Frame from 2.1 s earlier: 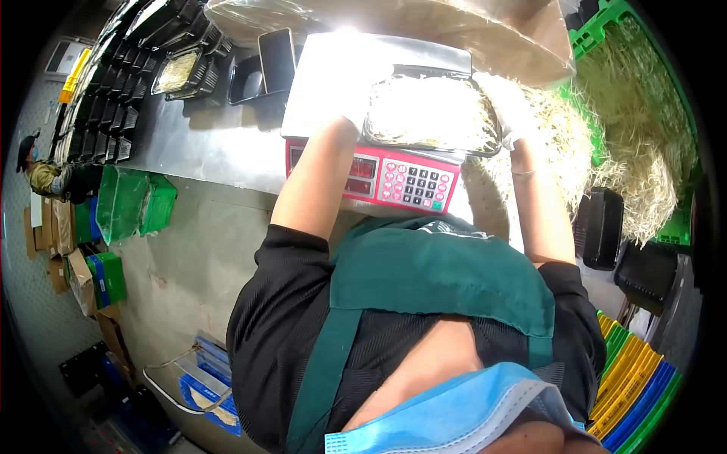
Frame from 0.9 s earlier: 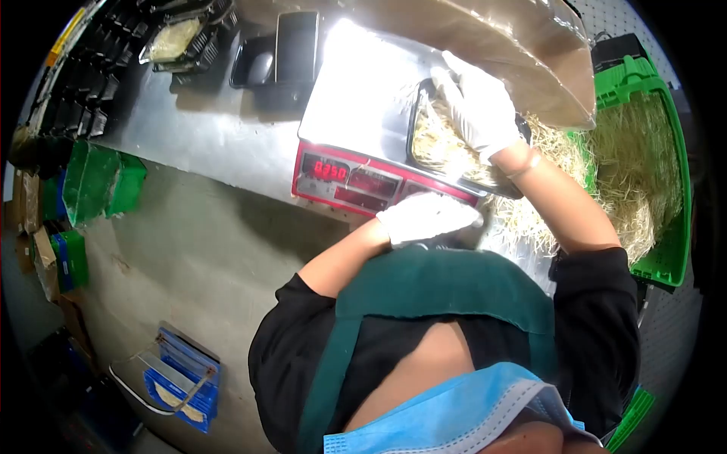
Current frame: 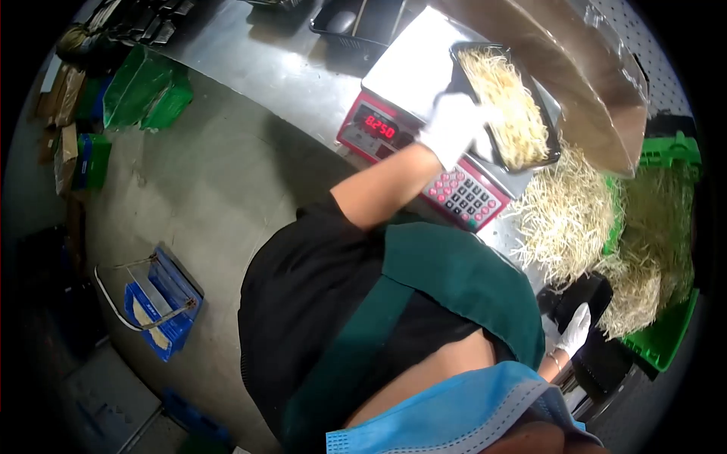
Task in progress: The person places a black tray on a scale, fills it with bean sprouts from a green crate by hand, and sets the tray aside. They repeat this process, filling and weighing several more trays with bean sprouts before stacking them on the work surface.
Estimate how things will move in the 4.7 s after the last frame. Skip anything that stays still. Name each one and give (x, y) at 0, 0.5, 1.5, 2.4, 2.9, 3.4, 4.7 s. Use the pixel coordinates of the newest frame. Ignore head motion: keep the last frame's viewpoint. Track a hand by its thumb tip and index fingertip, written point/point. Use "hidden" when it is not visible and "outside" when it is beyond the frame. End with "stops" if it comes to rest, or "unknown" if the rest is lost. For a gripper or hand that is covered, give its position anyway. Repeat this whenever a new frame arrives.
black tray of bean sprouts: (505, 107) outside outside stops
black plastic tray: (579, 302) (579, 305) (494, 90) (521, 101) (521, 101) (514, 92) (537, 153)
bunch of bean sprouts: hidden hidden (558, 194) (565, 206) (543, 184) (548, 183) (540, 155)
left hand: (494, 123)/(496, 130) outside (487, 64)/(460, 27) (577, 218)/(598, 162) (566, 195)/(577, 179) (462, 80)/(468, 31) (555, 167)/(566, 149)
right hand: (585, 306)/(585, 305) (576, 321)/(578, 326) (580, 205)/(610, 175) (581, 214)/(605, 181) (559, 180)/(574, 140) (569, 203)/(574, 164) (566, 198)/(577, 147)

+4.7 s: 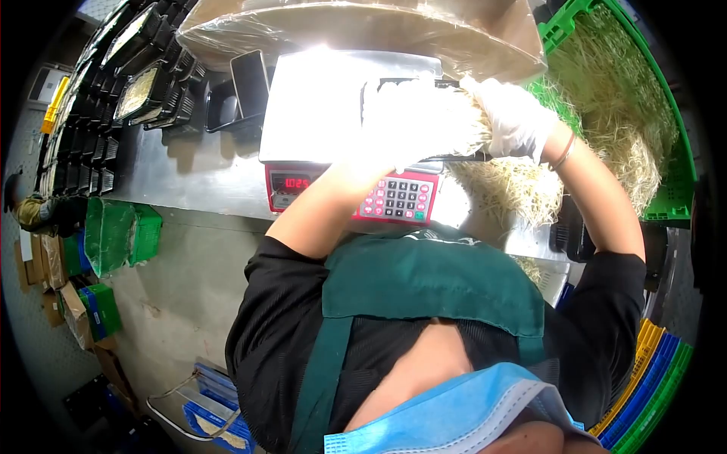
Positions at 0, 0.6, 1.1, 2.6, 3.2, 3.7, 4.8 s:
black plastic tray: (427, 119) (424, 121) (425, 120) (428, 114) (407, 121) (413, 147) (412, 155)
bunch of bean sprouts: (432, 118) (449, 120) (421, 116) (434, 114) (406, 119) (418, 142) (419, 154)
left hand: (436, 124)/(447, 96) (434, 129)/(423, 106) (392, 117)/(371, 83) (430, 128)/(409, 68) (427, 137)/(425, 126) (419, 144)/(408, 85) (407, 155)/(404, 111)
right hand: (482, 138)/(463, 85) (513, 132)/(495, 108) (446, 136)/(433, 71) (531, 116)/(526, 97) (411, 126)/(406, 110) (421, 98)/(411, 87) (471, 134)/(500, 95)

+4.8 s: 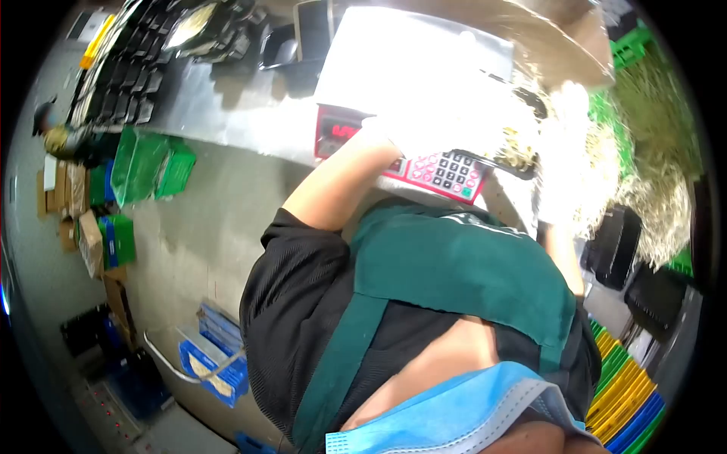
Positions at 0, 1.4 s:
black plastic tray: (479, 125) (476, 101)
bunch of bean sprouts: (486, 125) (476, 98)
left hand: (472, 125)/(476, 80) (464, 77)/(456, 34)
right hand: (542, 118)/(573, 90) (544, 111)/(553, 72)

